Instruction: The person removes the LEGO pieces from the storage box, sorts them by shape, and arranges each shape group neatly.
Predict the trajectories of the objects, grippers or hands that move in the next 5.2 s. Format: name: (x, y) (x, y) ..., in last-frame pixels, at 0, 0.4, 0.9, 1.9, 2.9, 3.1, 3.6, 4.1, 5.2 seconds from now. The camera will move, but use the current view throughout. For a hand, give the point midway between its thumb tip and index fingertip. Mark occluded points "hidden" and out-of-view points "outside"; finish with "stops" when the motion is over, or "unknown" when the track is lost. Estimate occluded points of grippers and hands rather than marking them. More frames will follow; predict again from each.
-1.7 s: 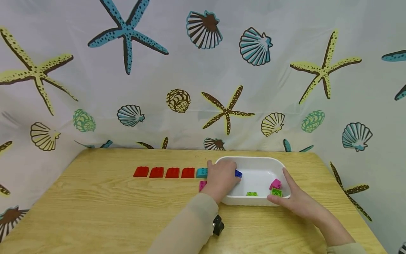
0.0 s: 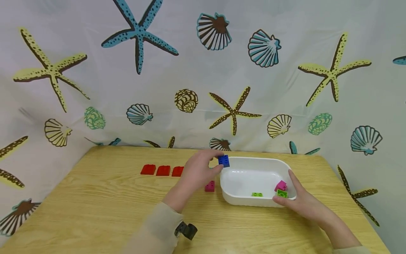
blue square LEGO brick: (224, 161) (201, 161) (193, 170) (195, 183) stops
left hand: (211, 157) (191, 158) (183, 166) (185, 177) (185, 179) (185, 179) (185, 179) (186, 174) (229, 167)

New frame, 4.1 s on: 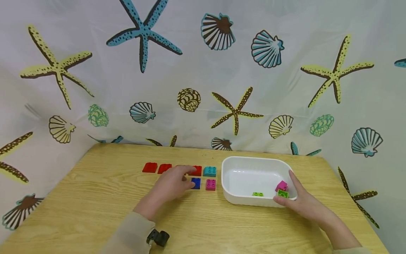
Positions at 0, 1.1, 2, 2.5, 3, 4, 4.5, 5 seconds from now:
lime green square LEGO brick: (258, 194) (258, 194) (258, 194) (258, 194) (258, 194) (261, 186) (254, 175) (243, 167)
left hand: (187, 173) (230, 166) (245, 181) (243, 185) (243, 187) (246, 181) (240, 170) (230, 164)

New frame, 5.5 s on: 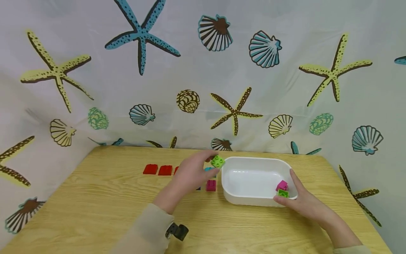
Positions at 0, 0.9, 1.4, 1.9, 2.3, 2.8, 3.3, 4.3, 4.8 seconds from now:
lime green square LEGO brick: (218, 162) (183, 166) (179, 178) (181, 182) stops
left hand: (207, 159) (175, 163) (172, 174) (173, 178) (173, 179) (173, 179) (173, 177) (193, 160) (217, 162)

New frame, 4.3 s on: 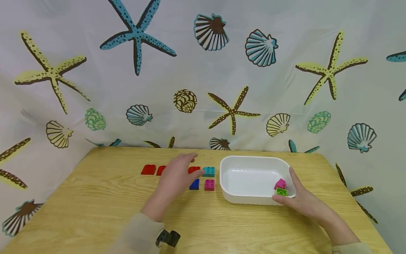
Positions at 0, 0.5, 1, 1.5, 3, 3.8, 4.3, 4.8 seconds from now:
pink square LEGO brick: (280, 184) (280, 184) (280, 184) (280, 184) (280, 184) (279, 184) (274, 179) (267, 172)
left hand: (191, 160) (215, 161) (235, 165) (247, 168) (263, 175) (260, 178) (258, 175) (251, 169)

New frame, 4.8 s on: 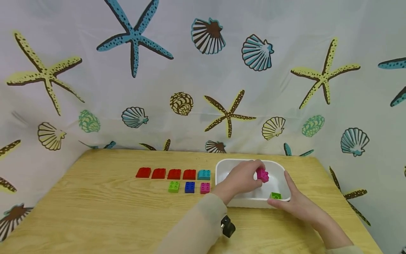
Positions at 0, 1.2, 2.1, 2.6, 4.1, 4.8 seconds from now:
pink square LEGO brick: (263, 175) (229, 172) (185, 174) (168, 176) (157, 186) (157, 186)
left hand: (247, 172) (216, 169) (176, 170) (161, 171) (151, 182) (151, 181)

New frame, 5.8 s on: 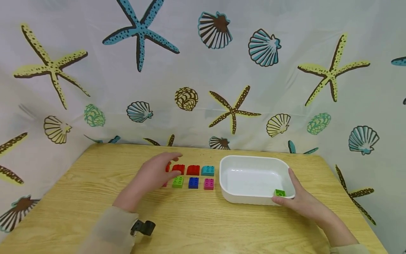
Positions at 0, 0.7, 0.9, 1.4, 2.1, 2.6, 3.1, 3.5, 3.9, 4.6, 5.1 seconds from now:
lime green square LEGO brick: (280, 193) (280, 193) (280, 193) (280, 193) (280, 193) (280, 193) (280, 193) (280, 193) (279, 191) (268, 175) (258, 171)
left hand: (173, 160) (206, 157) (216, 158) (240, 163) (256, 176) (261, 180) (263, 184) (262, 186) (262, 185) (252, 170) (243, 166)

